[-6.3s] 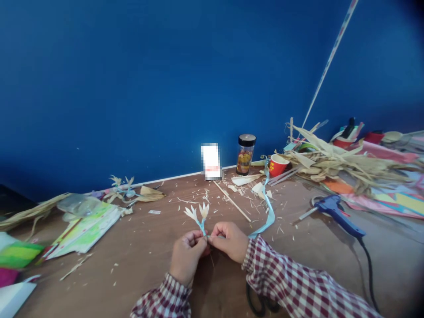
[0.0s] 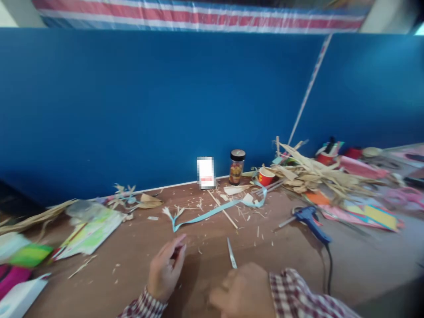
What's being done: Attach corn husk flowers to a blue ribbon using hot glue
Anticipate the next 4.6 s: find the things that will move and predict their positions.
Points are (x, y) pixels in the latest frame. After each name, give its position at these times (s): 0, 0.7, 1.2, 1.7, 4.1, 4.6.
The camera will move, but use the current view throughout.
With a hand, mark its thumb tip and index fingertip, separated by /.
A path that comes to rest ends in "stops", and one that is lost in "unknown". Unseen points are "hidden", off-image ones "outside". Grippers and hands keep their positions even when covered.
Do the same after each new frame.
left hand: (185, 249)/(186, 235) (219, 258)/(219, 237) (203, 241)/(207, 240) (218, 256)/(220, 259) (215, 265)/(222, 269) (216, 251)/(221, 256)

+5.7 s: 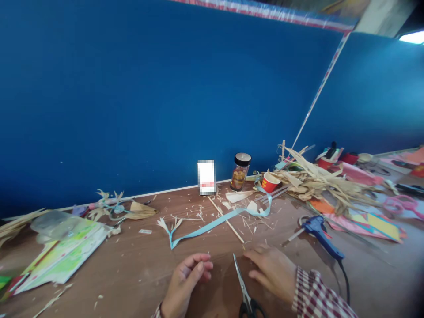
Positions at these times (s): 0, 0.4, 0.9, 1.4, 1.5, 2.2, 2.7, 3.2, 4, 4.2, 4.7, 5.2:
blue ribbon with corn husk flowers: (215, 223) (215, 223) (215, 223) (209, 225) (211, 224) (205, 216) (211, 208) (212, 197) (208, 196) stops
small pale corn husk piece: (252, 207) (252, 207) (252, 207) (252, 207) (252, 207) (252, 207) (252, 207) (235, 199) (219, 224) (217, 236) (218, 246) (221, 247)
left hand: (201, 261)/(207, 258) (185, 251)/(187, 246) (171, 244)/(168, 252) (173, 248)/(172, 258) (169, 247)/(168, 258) (161, 232)/(160, 237) (197, 228)/(197, 229) (194, 209)/(193, 204) (222, 233)/(218, 223) (219, 239)/(218, 239) (213, 245)/(214, 245) (221, 250)/(216, 250)
right hand: (253, 273)/(243, 258) (252, 245)/(246, 235) (253, 203)/(254, 199) (243, 207)/(245, 208) (245, 215)/(246, 214) (240, 197)/(239, 198) (234, 189)/(231, 180) (241, 197)/(241, 199) (226, 231)/(227, 231) (221, 240)/(221, 238) (222, 241)/(220, 243) (227, 238)/(224, 242)

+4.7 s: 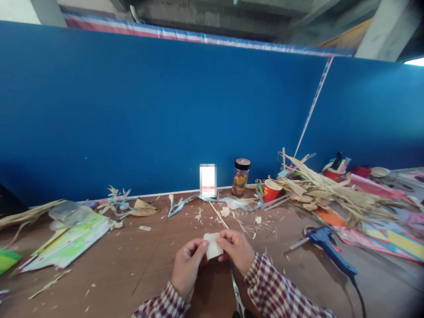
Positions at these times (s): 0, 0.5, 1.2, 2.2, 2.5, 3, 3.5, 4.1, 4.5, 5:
small pale corn husk piece: (213, 246) (214, 239) (210, 247) (194, 238) (202, 243) (191, 247) (191, 250) (205, 230) (209, 231) (214, 232)
left hand: (207, 242)/(208, 244) (214, 248)/(211, 250) (213, 247)/(214, 250) (192, 237)/(196, 239) (202, 241)/(204, 245) (208, 244)/(208, 247) (203, 239)/(205, 240) (209, 247)/(209, 245) stops
right hand: (216, 238)/(215, 242) (222, 236)/(219, 241) (219, 238)/(217, 236) (214, 249)/(211, 239) (216, 252)/(210, 251) (211, 256)/(207, 260) (211, 257)/(209, 260) (216, 243)/(215, 243) stops

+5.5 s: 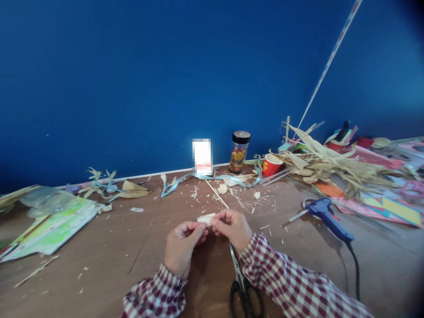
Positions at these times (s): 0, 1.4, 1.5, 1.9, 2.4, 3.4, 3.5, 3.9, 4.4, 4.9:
left hand: (205, 224)/(203, 226) (205, 223)/(197, 214) (205, 223)/(197, 214) (204, 223)/(199, 213) (206, 225)/(203, 221) (204, 224)/(202, 230) (198, 220)/(198, 226) (213, 230)/(210, 215) (207, 225)/(206, 224) (204, 224)/(204, 222)
right hand: (211, 221)/(214, 221) (215, 214)/(215, 208) (213, 217)/(215, 208) (214, 220)/(217, 211) (208, 228)/(210, 228) (209, 232)/(210, 236) (210, 233)/(212, 239) (210, 226)/(212, 227) (208, 227)/(210, 230) (218, 223)/(221, 230)

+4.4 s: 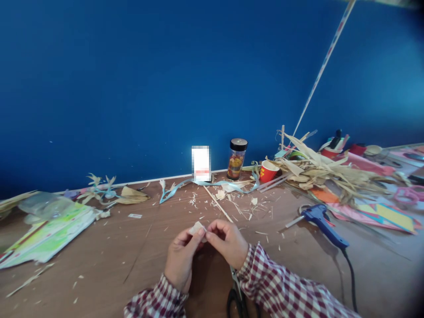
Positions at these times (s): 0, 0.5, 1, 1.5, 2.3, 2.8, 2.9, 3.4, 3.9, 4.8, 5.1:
small pale corn husk piece: (197, 230) (198, 228) (189, 224) stops
black-handled scissors: (236, 284) (236, 284) (239, 285) (246, 288) (247, 294) (247, 294) (247, 294) (247, 294) (247, 294) (247, 294) (244, 290)
left hand: (204, 231)/(204, 231) (202, 230)/(201, 228) (193, 224)/(191, 226) (194, 226)/(192, 226) stops
right hand: (205, 233)/(207, 237) (215, 229)/(218, 236) (244, 305)/(240, 284) outside/(259, 309) (266, 292)/(260, 269) (269, 306)/(259, 273) (266, 299)/(259, 272) (268, 305)/(260, 271) (264, 295)/(257, 270) (255, 293)/(254, 271) (252, 314)/(249, 292)

